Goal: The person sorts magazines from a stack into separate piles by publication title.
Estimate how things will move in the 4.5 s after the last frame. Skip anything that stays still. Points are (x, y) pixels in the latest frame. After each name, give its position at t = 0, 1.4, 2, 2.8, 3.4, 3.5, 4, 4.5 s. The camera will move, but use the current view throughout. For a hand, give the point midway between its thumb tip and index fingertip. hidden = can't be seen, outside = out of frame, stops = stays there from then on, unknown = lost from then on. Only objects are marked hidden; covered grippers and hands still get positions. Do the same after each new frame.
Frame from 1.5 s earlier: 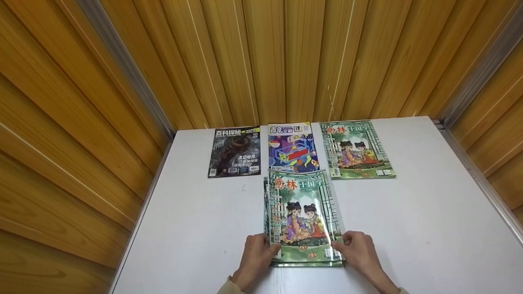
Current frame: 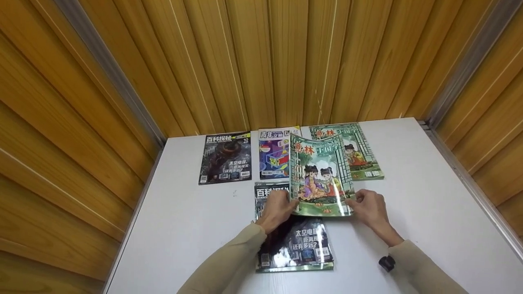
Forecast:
green magazine with two girls on the cover: (319, 176) (343, 151) stops
left hand: (297, 206) (328, 177) (331, 176) (326, 176) (319, 182) (313, 186) (276, 211) (270, 248)
right hand: (354, 204) (378, 171) (378, 170) (385, 171) (363, 192) (359, 198) (343, 225) (334, 250)

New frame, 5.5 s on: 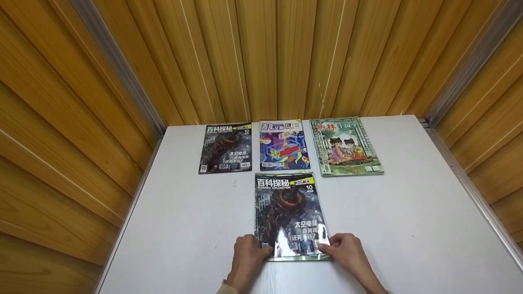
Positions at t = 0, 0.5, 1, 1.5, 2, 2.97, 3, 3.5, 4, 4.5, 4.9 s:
dark science magazine: (290, 214) (291, 214) (286, 205) (268, 189) (249, 171) (226, 151) stops
left hand: (273, 254) (274, 251) (266, 241) (250, 225) (233, 206) (210, 178) (210, 178) (209, 173) (209, 173) (213, 170) (235, 182)
right hand: (328, 250) (331, 248) (324, 238) (305, 219) (284, 196) (257, 172) (256, 172) (256, 166) (256, 166) (258, 174) (267, 193)

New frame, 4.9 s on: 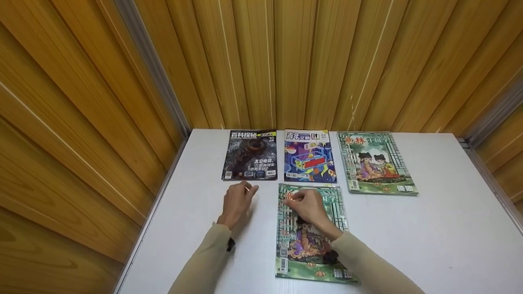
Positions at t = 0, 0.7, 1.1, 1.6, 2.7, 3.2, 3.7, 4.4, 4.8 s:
green magazine with two girls on the cover: (314, 230) (314, 230) (314, 230) (314, 230) (316, 230) (321, 225) (340, 206) (364, 180) (375, 170)
left hand: (259, 191) (280, 227) (281, 244) (286, 260) (291, 260) (297, 254) (315, 240) (341, 212) (351, 202)
right hand: (291, 205) (341, 241) (349, 255) (351, 262) (352, 267) (358, 264) (378, 242) (401, 213) (410, 200)

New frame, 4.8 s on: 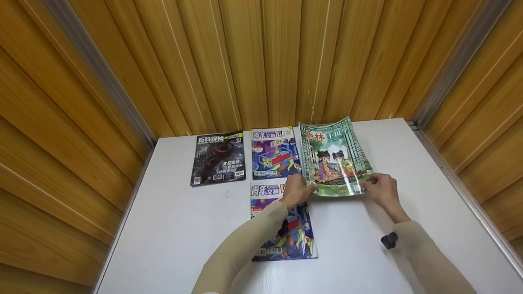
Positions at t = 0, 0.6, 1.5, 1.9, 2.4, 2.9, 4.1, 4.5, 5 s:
left hand: (315, 191) (320, 179) (323, 178) (321, 177) (313, 182) (285, 210) (262, 256) (265, 257) (267, 251)
right hand: (368, 183) (371, 171) (372, 170) (373, 170) (376, 175) (346, 205) (320, 249) stops

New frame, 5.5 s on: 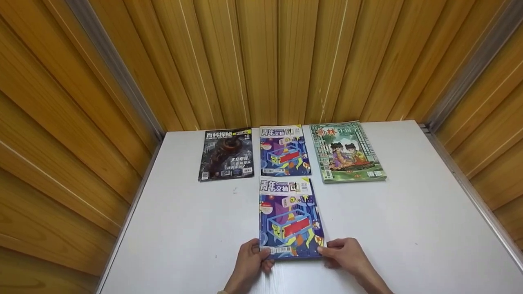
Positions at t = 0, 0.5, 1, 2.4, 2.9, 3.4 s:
purple illustrated magazine: (291, 216) (292, 211) (290, 198) (285, 153) stops
left hand: (274, 249) (275, 245) (274, 230) (274, 180) (274, 177) (273, 175)
right hand: (326, 249) (323, 246) (320, 229) (312, 177) (311, 173) (313, 171)

